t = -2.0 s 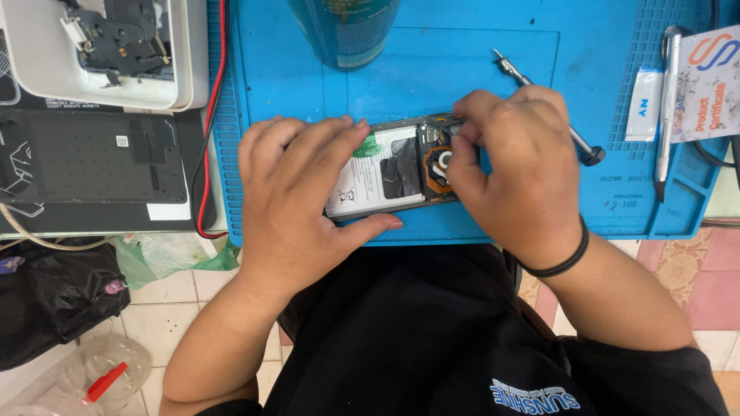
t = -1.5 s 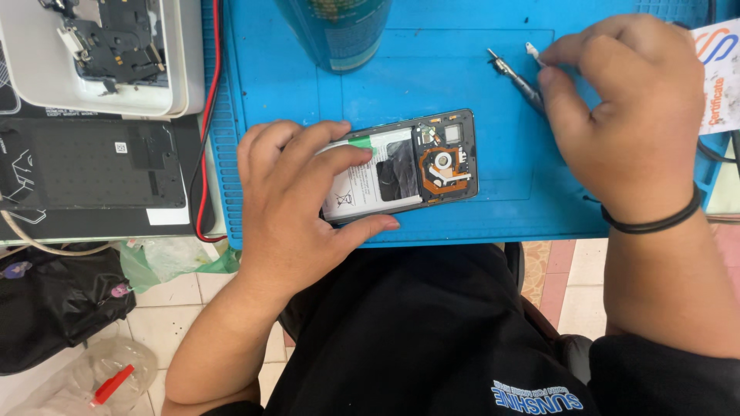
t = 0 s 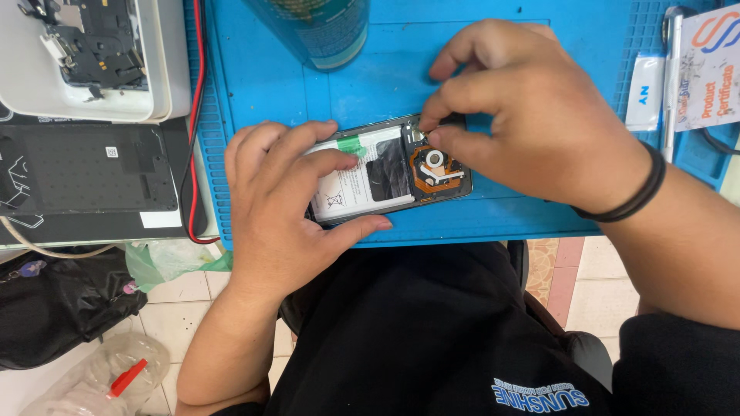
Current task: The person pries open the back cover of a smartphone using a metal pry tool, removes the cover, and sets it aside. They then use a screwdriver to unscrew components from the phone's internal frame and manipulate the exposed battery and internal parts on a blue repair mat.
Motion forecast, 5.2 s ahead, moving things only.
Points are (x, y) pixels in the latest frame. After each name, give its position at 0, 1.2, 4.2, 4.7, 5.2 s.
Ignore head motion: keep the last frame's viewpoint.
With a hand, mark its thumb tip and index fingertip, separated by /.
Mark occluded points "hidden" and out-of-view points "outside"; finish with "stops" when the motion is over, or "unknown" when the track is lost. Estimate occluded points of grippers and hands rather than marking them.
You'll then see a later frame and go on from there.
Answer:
left hand: (387, 224)/(347, 163) (386, 222)/(346, 161) (387, 223)/(334, 140) (384, 227)/(327, 133) (351, 255)/(337, 180)
right hand: (440, 139)/(426, 118) (429, 149)/(411, 133) (504, 57)/(518, 34) (426, 214)/(389, 122) (417, 257)/(451, 143)

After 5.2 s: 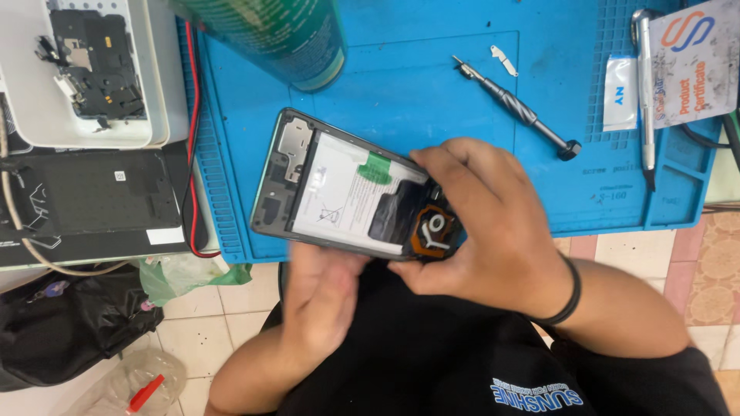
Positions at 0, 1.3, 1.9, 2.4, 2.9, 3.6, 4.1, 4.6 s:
opened smartphone with exposed battery: (358, 190) (355, 184) (374, 179) (370, 179) (372, 183) (397, 179) (397, 181) (423, 171)
silver precision screwdriver: (516, 106) (516, 106) (516, 106) (516, 106) (516, 106) (516, 106) (524, 105) (559, 71)
left hand: (333, 261)/(321, 192) (378, 236)/(392, 195) (366, 212)/(399, 172) (359, 211)/(389, 168) (386, 238)/(393, 184) (345, 237)/(275, 123) (348, 236)/(287, 126) (381, 233)/(315, 131)
right hand: (398, 261)/(418, 153) (439, 223)/(437, 214) (441, 267)/(464, 179) (405, 301)/(452, 171) (415, 268)/(444, 165) (454, 235)/(425, 135) (547, 123)/(551, 106) (579, 91)/(584, 75)

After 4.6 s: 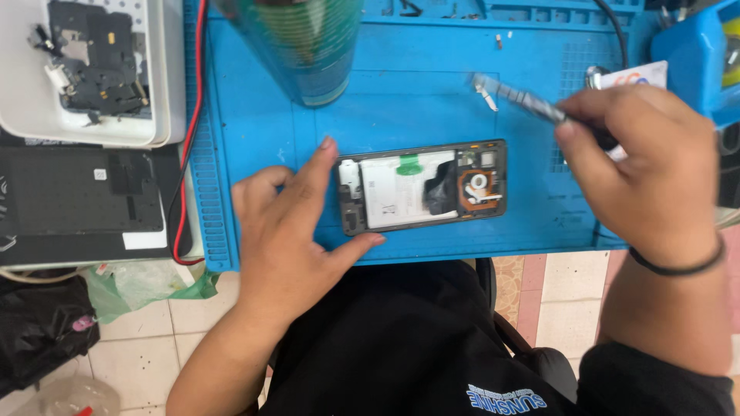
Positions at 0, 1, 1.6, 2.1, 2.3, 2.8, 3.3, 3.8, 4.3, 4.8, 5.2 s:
silver precision screwdriver: (543, 109) (383, 152) (378, 153) (379, 152) (380, 154) (360, 164) (406, 145) (424, 159) (400, 155) (358, 166) hidden
left hand: (379, 242)/(329, 142) (385, 247)/(307, 137) (382, 245)/(303, 137) (382, 245)/(302, 137) (382, 246)/(306, 137) (381, 247)/(304, 140) (375, 234)/(307, 142) (340, 204)/(331, 186) (380, 229)/(308, 143) (384, 247)/(294, 142) (383, 247)/(292, 144)
right hand: (557, 127)/(562, 114) (426, 168)/(403, 151) (417, 166)/(402, 150) (416, 164)/(403, 148) (411, 166)/(441, 155) (404, 166)/(397, 142) (425, 152)/(414, 125) (438, 153)/(442, 138) (407, 149)/(423, 136) (382, 168)/(412, 162) (394, 171)/(397, 145)

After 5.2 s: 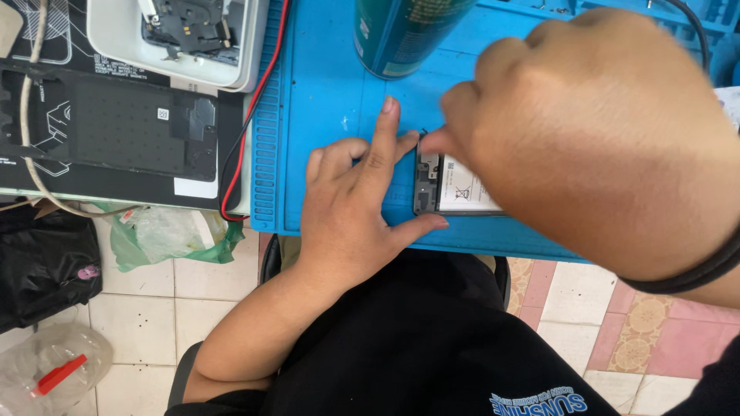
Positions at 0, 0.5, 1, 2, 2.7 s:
silver precision screwdriver: hidden hidden hidden (516, 148) (493, 150)
left hand: (440, 229)/(386, 104) (442, 229)/(386, 103) (442, 227)/(390, 102) (429, 190)/(420, 147) (444, 227)/(401, 112)
right hand: (484, 147)/(492, 121) (481, 154)/(477, 116) (496, 159)/(465, 136) (523, 140)/(532, 132) (500, 145)/(523, 135)

